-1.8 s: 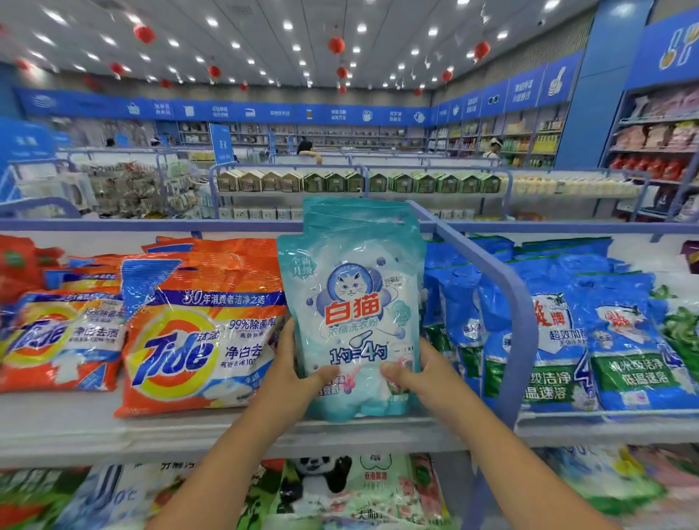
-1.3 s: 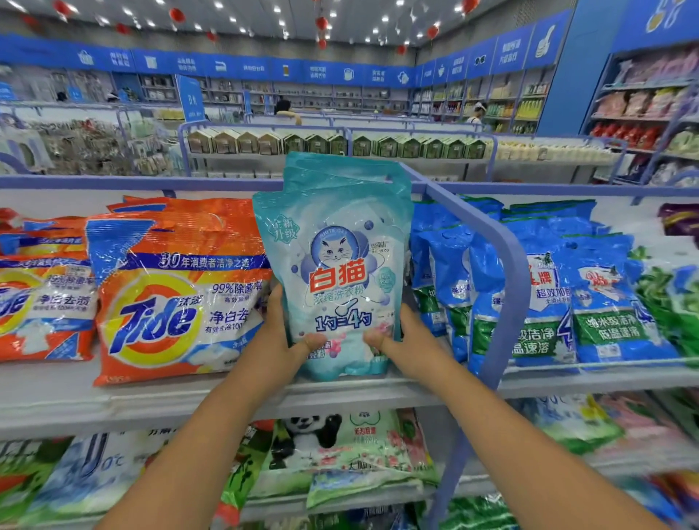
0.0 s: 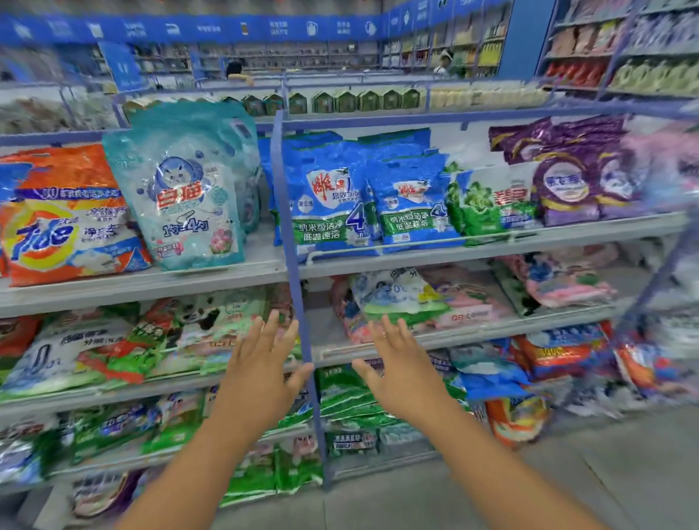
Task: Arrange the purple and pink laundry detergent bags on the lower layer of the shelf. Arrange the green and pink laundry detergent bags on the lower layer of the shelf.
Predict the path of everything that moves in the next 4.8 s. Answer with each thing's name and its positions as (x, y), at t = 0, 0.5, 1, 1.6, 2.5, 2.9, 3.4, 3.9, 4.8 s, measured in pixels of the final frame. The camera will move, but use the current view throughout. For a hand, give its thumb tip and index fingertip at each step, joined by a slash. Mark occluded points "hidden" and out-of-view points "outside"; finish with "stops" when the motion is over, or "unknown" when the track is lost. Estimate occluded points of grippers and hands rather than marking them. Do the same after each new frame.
green and white White Cat detergent bag: (395, 293) (395, 293) (395, 293) (395, 293) (413, 322) (414, 321) (424, 334) (449, 342) (346, 464)
left hand: (309, 360)/(294, 315) (373, 344)/(358, 306) (409, 325)/(390, 298) (399, 308)/(378, 293) (400, 346)/(382, 356) (391, 304)/(368, 326) (396, 325)/(379, 336) (426, 340)/(409, 341) (308, 482)/(294, 486)
right hand: (355, 358)/(371, 318) (415, 348)/(434, 315) (458, 323)/(465, 297) (445, 301)/(445, 283) (441, 335)/(438, 337) (429, 294)/(426, 313) (440, 309)/(437, 318) (465, 324)/(457, 325) (356, 419)/(344, 413)

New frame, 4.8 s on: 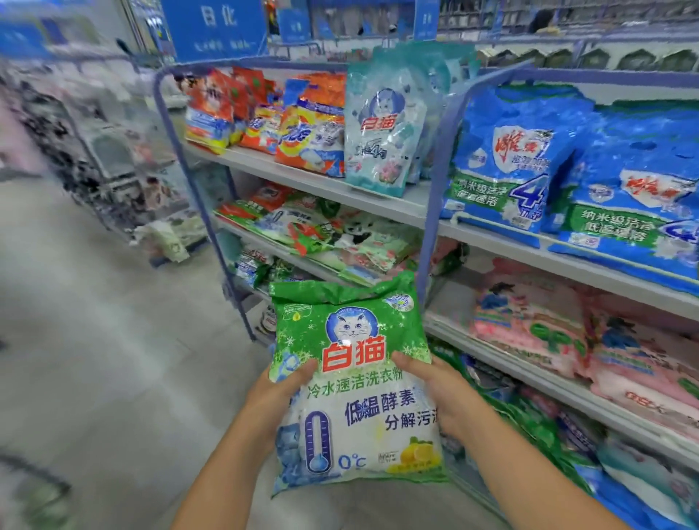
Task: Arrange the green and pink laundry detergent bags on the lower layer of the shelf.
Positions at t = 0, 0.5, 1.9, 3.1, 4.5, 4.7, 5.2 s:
green and white White Cat detergent bag: (355, 382) (213, 296) (267, 211) (268, 209) hidden hidden hidden
left hand: (320, 366)/(316, 365) (189, 287)/(194, 289) (265, 196)/(263, 198) (276, 226)/(281, 211) (410, 318)/(424, 286) (500, 374)/(506, 335) outside
right hand: (388, 362)/(390, 358) (241, 279)/(260, 284) (301, 209)/(307, 213) (288, 229)/(303, 222) (448, 355)/(500, 355) (560, 423)/(628, 425) outside

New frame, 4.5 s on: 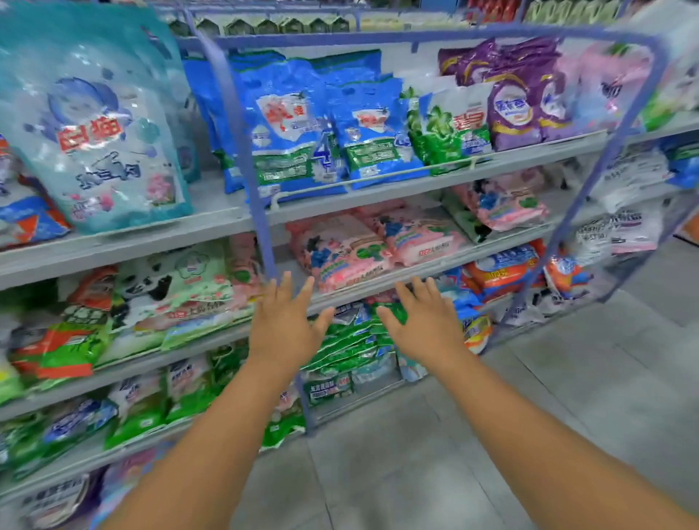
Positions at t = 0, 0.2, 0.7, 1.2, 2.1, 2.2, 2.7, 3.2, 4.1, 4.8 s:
pink floral detergent bag: (502, 202) (502, 202) (502, 202) (502, 202) (505, 210) (506, 211) (495, 223) (473, 222) (414, 233) (414, 232)
left hand: (331, 308)/(310, 275) (414, 289)/(389, 263) (482, 235)/(461, 216) (507, 206)/(487, 197) (509, 201)/(493, 211) (508, 203)/(496, 215) (496, 224)/(467, 236) (473, 212)/(437, 219) (403, 219)/(381, 213) (460, 222)/(438, 216)
right hand: (381, 307)/(398, 278) (458, 285)/(470, 260) (512, 233)/(519, 215) (526, 202)/(531, 191) (530, 200)/(521, 207) (533, 204)/(526, 208) (517, 197)/(511, 204) (497, 201)/(489, 201) (434, 206)/(434, 210) (482, 215)/(478, 220)

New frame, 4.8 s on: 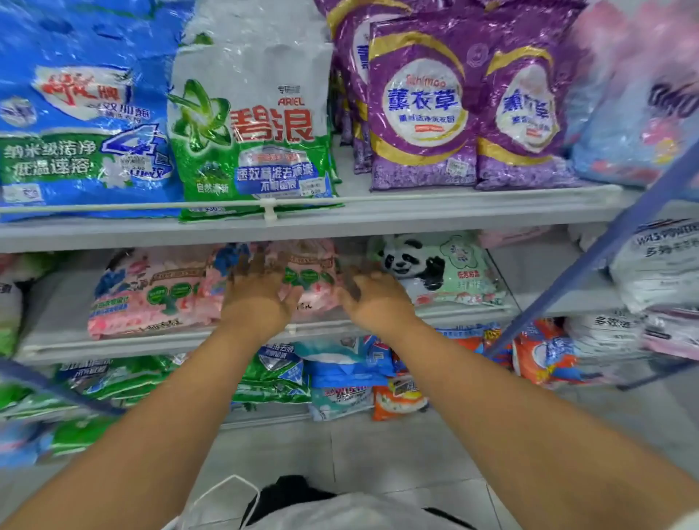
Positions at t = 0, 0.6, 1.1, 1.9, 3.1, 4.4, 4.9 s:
left hand: (299, 289)/(282, 266) (376, 388)/(335, 336) outside/(3, 515) outside outside outside outside
right hand: (337, 288)/(351, 287) (420, 376)/(419, 325) (145, 522)/(165, 417) outside outside outside outside

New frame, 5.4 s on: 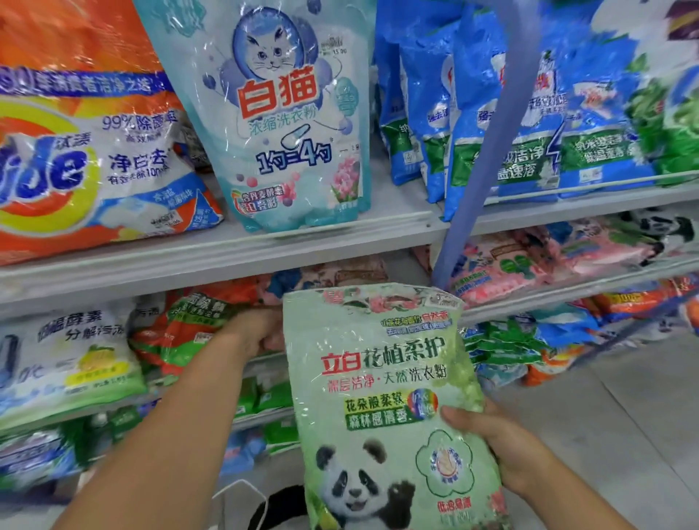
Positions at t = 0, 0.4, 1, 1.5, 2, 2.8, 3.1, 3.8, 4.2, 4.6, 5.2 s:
light green panda detergent bag: (391, 410) (458, 388) (474, 397) (601, 463) outside outside outside (694, 251) outside outside outside
pink floral detergent bag: (322, 280) (306, 330) (306, 377) (383, 519) outside (592, 355) (529, 300) (497, 264) (491, 256) stops
left hand: (297, 313)/(294, 322) (294, 339)/(300, 345) (300, 405)/(294, 395) outside outside (650, 395)/(585, 376) (547, 298)/(515, 302) (525, 224)/(489, 232) (671, 230)/(659, 226) outside/(652, 243) (672, 200)/(644, 209)
right hand: (436, 432)/(424, 397) (489, 405)/(476, 383) (514, 398)/(494, 384) (625, 448)/(583, 434) outside outside outside outside/(676, 244) outside/(690, 224) outside (691, 205)/(679, 209)

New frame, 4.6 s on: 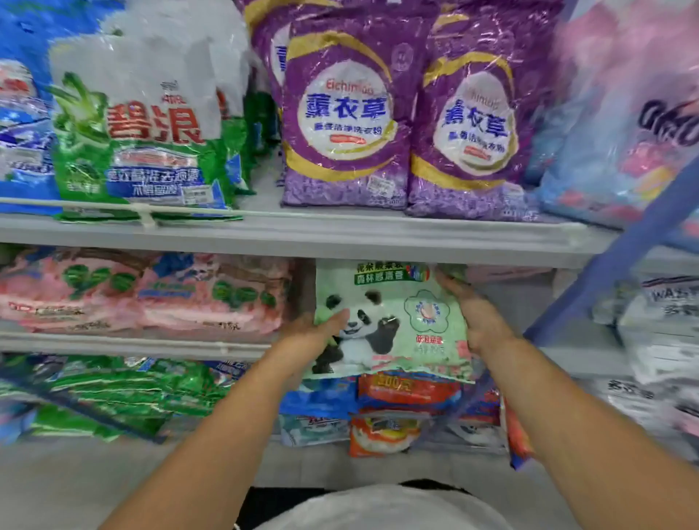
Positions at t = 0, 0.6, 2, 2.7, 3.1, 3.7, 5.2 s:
light green panda detergent bag: (391, 315) (416, 298) (195, 471) (195, 471) hidden hidden hidden
left hand: (349, 309)/(318, 313) (367, 262)/(347, 267) outside outside outside outside outside
right hand: (430, 275)/(421, 275) (432, 276)/(424, 280) outside outside outside outside outside

